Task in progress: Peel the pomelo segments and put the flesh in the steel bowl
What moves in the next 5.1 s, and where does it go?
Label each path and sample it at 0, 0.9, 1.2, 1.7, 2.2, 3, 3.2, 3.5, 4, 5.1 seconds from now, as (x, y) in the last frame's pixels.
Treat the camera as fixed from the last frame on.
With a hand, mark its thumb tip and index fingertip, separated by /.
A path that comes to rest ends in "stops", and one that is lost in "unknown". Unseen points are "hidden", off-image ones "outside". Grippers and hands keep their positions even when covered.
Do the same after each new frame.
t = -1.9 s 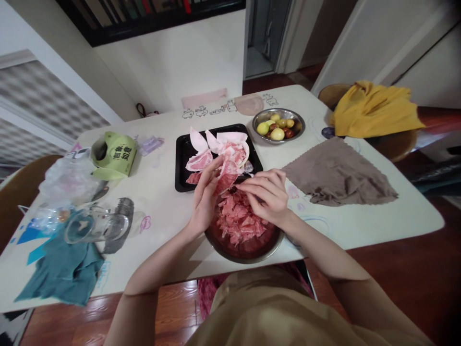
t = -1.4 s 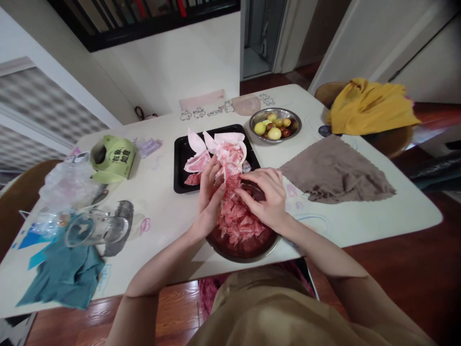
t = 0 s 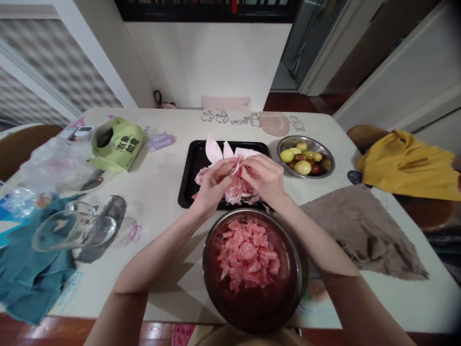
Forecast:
pink pomelo segment: (236, 174) (231, 172) (230, 174) (230, 173) (229, 172) (231, 175) (231, 175) (230, 176) (208, 157) (227, 176)
left hand: (240, 176)/(241, 161) (242, 178)/(232, 156) (242, 179)/(233, 162) (238, 175)/(235, 162) (238, 175)/(233, 160) (240, 177)/(233, 164) (240, 178)/(234, 165) (239, 177)/(233, 166) (211, 158)/(198, 150) (239, 177)/(239, 171)
right hand: (244, 167)/(238, 168) (242, 168)/(240, 170) (240, 169)/(238, 173) (243, 171)/(240, 167) (241, 169)/(239, 168) (249, 163)/(247, 168) (250, 162)/(246, 166) (246, 164)/(244, 170) (234, 173)/(236, 179) (245, 168)/(243, 171)

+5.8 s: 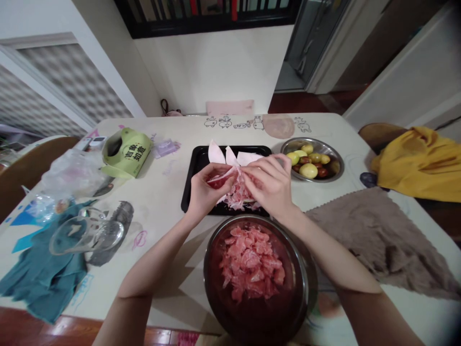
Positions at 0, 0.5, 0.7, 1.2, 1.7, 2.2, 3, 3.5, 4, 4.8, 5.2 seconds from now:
pink pomelo segment: (224, 178) (224, 183) (224, 184) (226, 189) (228, 184) (230, 183) (229, 176) (231, 177) (233, 183) (244, 193) (254, 226)
left hand: (236, 179)/(232, 170) (238, 185)/(238, 175) (238, 187)/(234, 180) (235, 189)/(234, 186) (239, 186)/(233, 186) (242, 188)/(241, 172) (236, 178)/(231, 164) (229, 183)/(233, 162) (228, 176)/(233, 163) (239, 202)/(238, 167) (255, 236)/(252, 194)
right hand: (244, 172)/(240, 172) (241, 179)/(236, 178) (240, 180)/(236, 179) (238, 182)/(236, 186) (244, 175)/(241, 178) (250, 172)/(245, 175) (251, 166)/(249, 171) (248, 169)/(243, 169) (240, 176)/(238, 175) (246, 204)/(245, 182) (255, 238)/(254, 210)

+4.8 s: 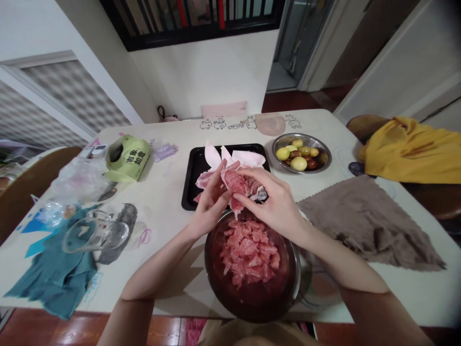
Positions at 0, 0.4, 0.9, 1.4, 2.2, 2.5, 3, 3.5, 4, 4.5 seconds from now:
pink pomelo segment: (236, 184) (246, 211) (247, 219) (244, 219) (241, 215) (239, 218) (243, 221) (243, 224) (237, 226) (238, 227)
left hand: (232, 192)/(229, 161) (247, 220)/(243, 184) (249, 230)/(244, 192) (241, 217)/(242, 194) (235, 214)/(237, 206) (245, 221)/(248, 209) (246, 221)/(248, 214) (246, 227)/(245, 217) (237, 228)/(236, 218) (235, 217)/(239, 205)
right hand: (238, 193)/(236, 173) (248, 223)/(245, 197) (252, 229)/(247, 205) (248, 228)/(246, 201) (251, 227)/(249, 206) (249, 227)/(244, 207) (255, 223)/(246, 210) (258, 226)/(248, 212) (245, 233)/(241, 218) (250, 228)/(246, 221)

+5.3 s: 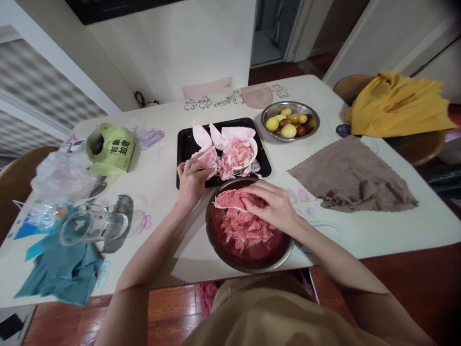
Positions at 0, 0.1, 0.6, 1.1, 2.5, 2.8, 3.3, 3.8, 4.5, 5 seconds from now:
pink pomelo segment: (232, 200) (232, 200) (232, 202) (229, 207) (232, 214) (233, 211) (231, 207) (232, 211) (225, 196) (228, 199)
left hand: (212, 172)/(216, 172) (215, 172)/(216, 173) (244, 213)/(245, 188) (243, 213)/(247, 198) (244, 221)/(250, 211) (243, 219)/(246, 209) (240, 214)/(240, 202) (242, 221)/(240, 212) (232, 202)/(225, 191) (234, 205)/(230, 195)
right hand: (246, 198)/(240, 194) (246, 198)/(239, 194) (247, 203)/(237, 194) (255, 214)/(241, 207) (258, 221)/(247, 218) (253, 218)/(250, 208) (249, 208)/(243, 199) (254, 216)/(245, 208) (258, 196)/(257, 188) (247, 201)/(247, 188)

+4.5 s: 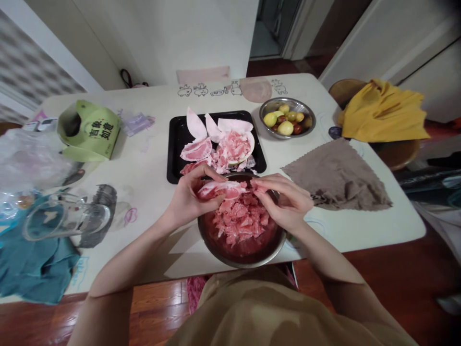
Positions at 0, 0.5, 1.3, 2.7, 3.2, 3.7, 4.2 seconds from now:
pink pomelo segment: (221, 191) (224, 194) (215, 185) (234, 185) (229, 127) (219, 131) (220, 133)
left hand: (228, 197)/(221, 185) (230, 201)/(227, 190) (220, 192)/(213, 179) (234, 196)/(232, 173) (223, 135)/(212, 112) (218, 139)/(206, 116) (217, 139)/(209, 118)
right hand: (255, 192)/(256, 184) (243, 197)/(245, 183) (247, 190)/(245, 186) (249, 188)/(244, 179) (237, 133)/(237, 117) (228, 139)/(221, 114) (230, 137)/(222, 116)

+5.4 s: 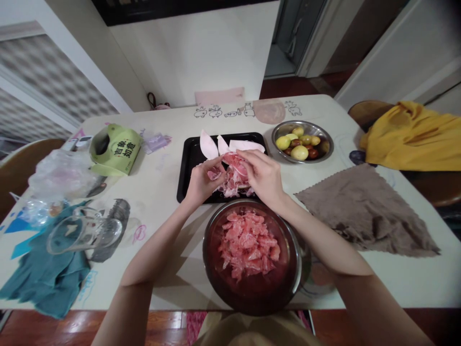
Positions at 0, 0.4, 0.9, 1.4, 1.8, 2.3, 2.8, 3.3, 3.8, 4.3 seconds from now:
pink pomelo segment: (237, 165) (232, 163) (228, 164) (223, 167) (226, 171) (233, 173) (237, 183) (252, 216) (251, 236) (255, 244)
left hand: (226, 174)/(227, 156) (230, 169)/(224, 149) (227, 168)/(220, 146) (223, 170)/(218, 158) (228, 178)/(223, 158) (230, 182)/(229, 160) (233, 191)/(234, 169) (247, 221)/(261, 209) (252, 244)/(265, 229) (250, 245)/(263, 237)
right hand: (247, 161)/(233, 152) (241, 162)/(233, 151) (238, 166)/(233, 153) (235, 171)/(228, 155) (235, 180)/(228, 152) (238, 185)/(231, 151) (240, 186)/(233, 158) (256, 214)/(256, 190) (260, 236)/(267, 217) (262, 245)/(271, 231)

